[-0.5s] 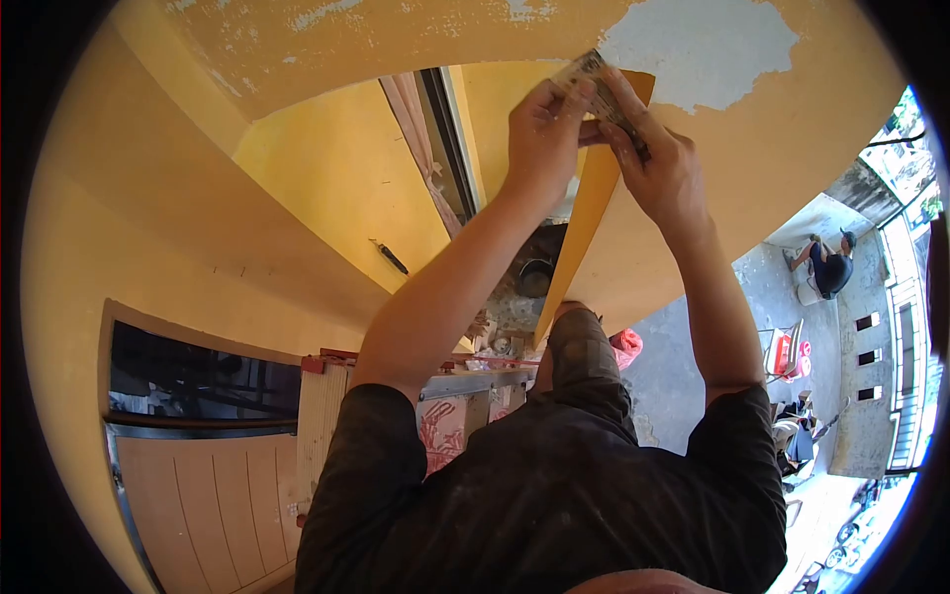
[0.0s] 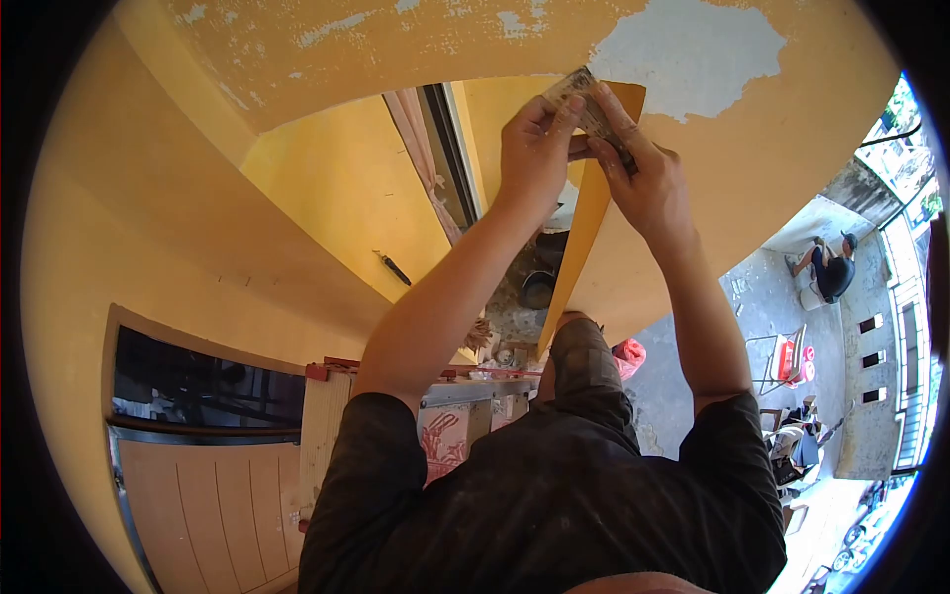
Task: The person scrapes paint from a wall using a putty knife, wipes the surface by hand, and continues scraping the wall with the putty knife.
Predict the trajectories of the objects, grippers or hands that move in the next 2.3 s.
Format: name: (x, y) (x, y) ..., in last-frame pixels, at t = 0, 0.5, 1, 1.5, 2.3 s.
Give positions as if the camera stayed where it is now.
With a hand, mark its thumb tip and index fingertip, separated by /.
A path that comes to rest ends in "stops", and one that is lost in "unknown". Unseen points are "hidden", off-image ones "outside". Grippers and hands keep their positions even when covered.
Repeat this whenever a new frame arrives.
left hand: (577, 101)/(586, 98) (576, 99)/(583, 111) (578, 104)/(584, 115) (579, 106)/(582, 100) (559, 108)/(572, 102)
right hand: (597, 143)/(604, 89) (596, 145)/(604, 91) (595, 151)/(605, 96) (604, 150)/(612, 101) (619, 151)/(592, 149)

